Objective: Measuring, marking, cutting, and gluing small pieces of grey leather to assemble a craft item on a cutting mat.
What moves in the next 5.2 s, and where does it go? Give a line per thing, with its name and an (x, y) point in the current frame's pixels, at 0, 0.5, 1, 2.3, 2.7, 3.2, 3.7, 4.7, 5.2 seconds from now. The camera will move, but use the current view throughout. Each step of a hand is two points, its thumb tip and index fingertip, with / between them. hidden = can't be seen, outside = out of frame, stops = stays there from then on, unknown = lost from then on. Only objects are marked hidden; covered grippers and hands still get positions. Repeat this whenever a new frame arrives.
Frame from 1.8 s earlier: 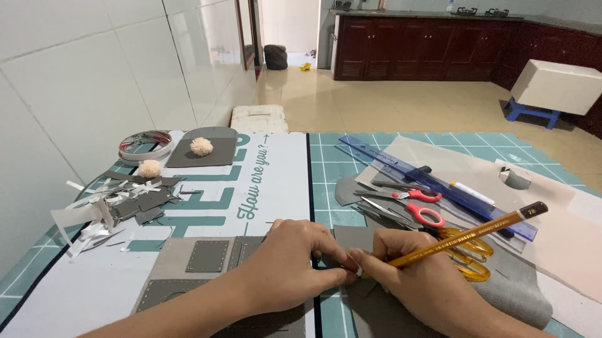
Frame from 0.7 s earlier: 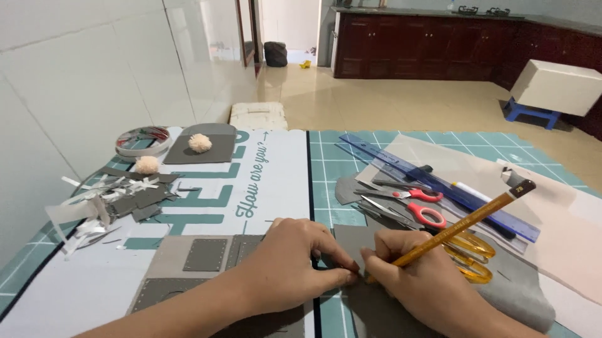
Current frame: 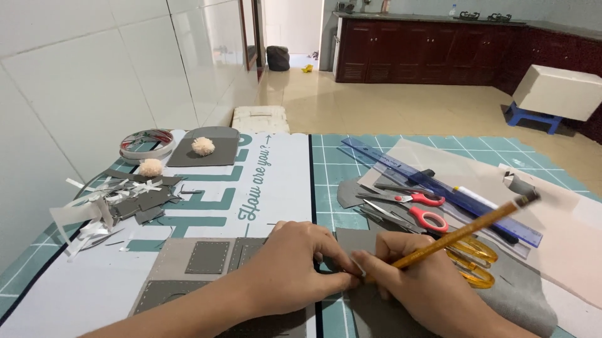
yellow pencil: (450, 238) (450, 236) (450, 235) (460, 238) (454, 236) (454, 236) (464, 235) (452, 233) (459, 231)
right hand: (358, 256)/(383, 279) (361, 257)/(386, 280) (363, 259)/(390, 277) (365, 259)/(397, 276) (366, 263)/(390, 280) (365, 257)/(397, 275) (371, 253)/(399, 272) (371, 263)/(398, 274) (372, 259)/(403, 271)

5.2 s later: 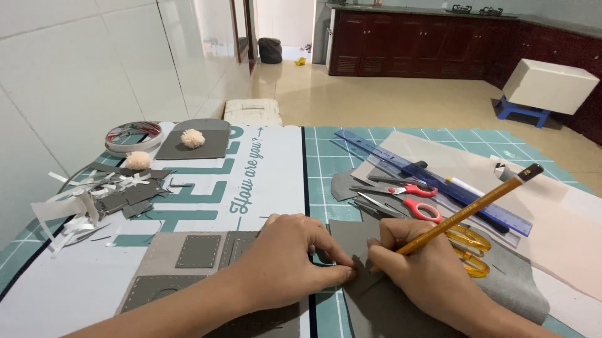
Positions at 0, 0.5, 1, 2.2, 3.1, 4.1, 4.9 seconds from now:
yellow pencil: (452, 221) (449, 223) (457, 226) (448, 226) (450, 224) (454, 223) (513, 222)
small grey leather rectangle: (354, 261) (354, 259) (353, 261) (353, 261) (355, 261) (354, 260) (340, 266)
right hand: (367, 250)/(397, 261) (363, 246)/(392, 263) (360, 243)/(396, 262) (366, 252)/(394, 267) (368, 251)/(395, 265) (363, 247)/(395, 262) (381, 202)/(382, 233)

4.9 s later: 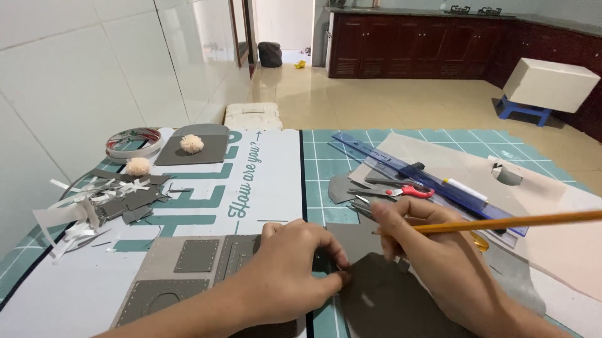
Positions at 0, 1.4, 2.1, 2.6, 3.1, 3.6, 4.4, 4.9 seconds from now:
yellow pencil: (503, 223) (355, 243) stops
small grey leather rectangle: (337, 269) (302, 231) (316, 252) stops
white thread spool with yellow ends: (462, 189) (462, 189) (462, 189) (470, 183) (389, 200) (377, 213) (362, 246) (362, 246)
left hand: (346, 274)/(348, 272) (296, 216)/(296, 210) (275, 177)/(264, 196) (283, 191)/(275, 196) (380, 231)/(375, 217) (365, 226)/(364, 228) (351, 214)/(350, 219) (281, 204)/(279, 208)
right hand: (375, 205)/(376, 235) (381, 192)/(392, 212) (465, 145)/(463, 154) (451, 178)/(450, 178) (386, 196)/(370, 193) (366, 208)/(355, 187) (355, 224)/(341, 228) (366, 201)/(360, 210)

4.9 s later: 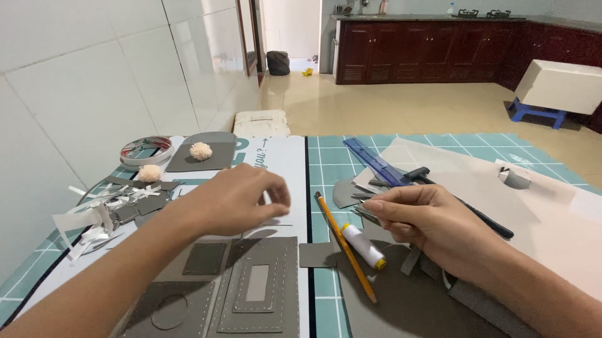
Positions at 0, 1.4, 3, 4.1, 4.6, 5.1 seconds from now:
thin sewing needle: (277, 225) (353, 232) hidden hidden hidden hidden
left hand: (286, 208)/(284, 212) (350, 222)/(349, 212) unknown
right hand: (370, 205)/(364, 214) (359, 226)/(349, 232) (352, 237)/(341, 233) (355, 239)/(343, 237) stops

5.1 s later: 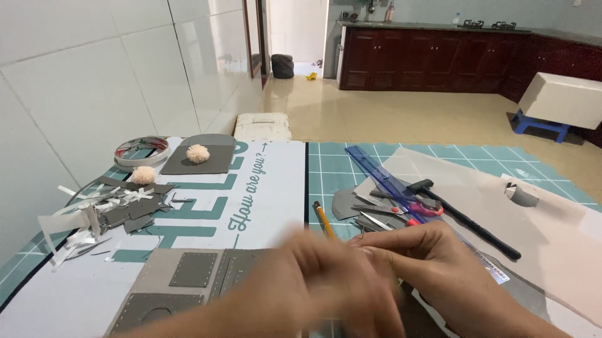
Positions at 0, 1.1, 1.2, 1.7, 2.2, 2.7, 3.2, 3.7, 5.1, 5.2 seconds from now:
thin sewing needle: hidden hidden hidden hidden hidden hidden (362, 236) (348, 240) (353, 250) (354, 250)
right hand: (356, 253)/(342, 250) (357, 253)/(342, 251) (359, 254)/(342, 251) (359, 250)/(344, 251) (358, 253)/(342, 252) (359, 256)/(344, 252) (358, 265)/(342, 258) (358, 256)/(342, 252) stops

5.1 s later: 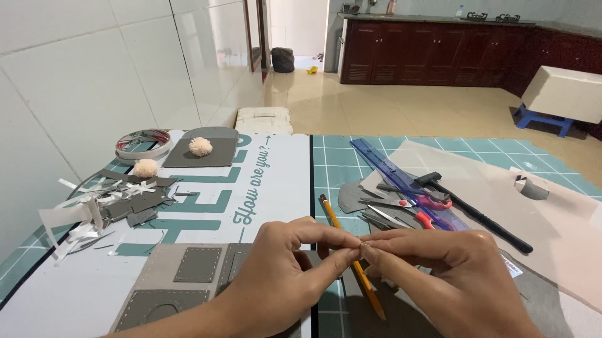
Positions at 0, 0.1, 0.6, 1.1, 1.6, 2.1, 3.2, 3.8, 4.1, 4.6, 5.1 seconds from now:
left hand: (359, 254)/(368, 245) (359, 254)/(368, 245) (360, 251)/(367, 243) (360, 253)/(366, 246) (361, 257)/(367, 248) (356, 260)/(368, 252) (358, 257)/(367, 243) (354, 258)/(366, 248) (353, 260)/(363, 252) (346, 269)/(354, 267) (343, 260)/(351, 256)
right hand: (366, 254)/(353, 242) (367, 253)/(353, 243) (369, 256)/(356, 247) (369, 259)/(357, 250) (371, 261)/(357, 254) (377, 264)/(356, 251) (373, 260)/(356, 247) (370, 257)/(353, 249) (376, 241)/(361, 249) (400, 205)/(395, 218) (356, 269)/(357, 270)

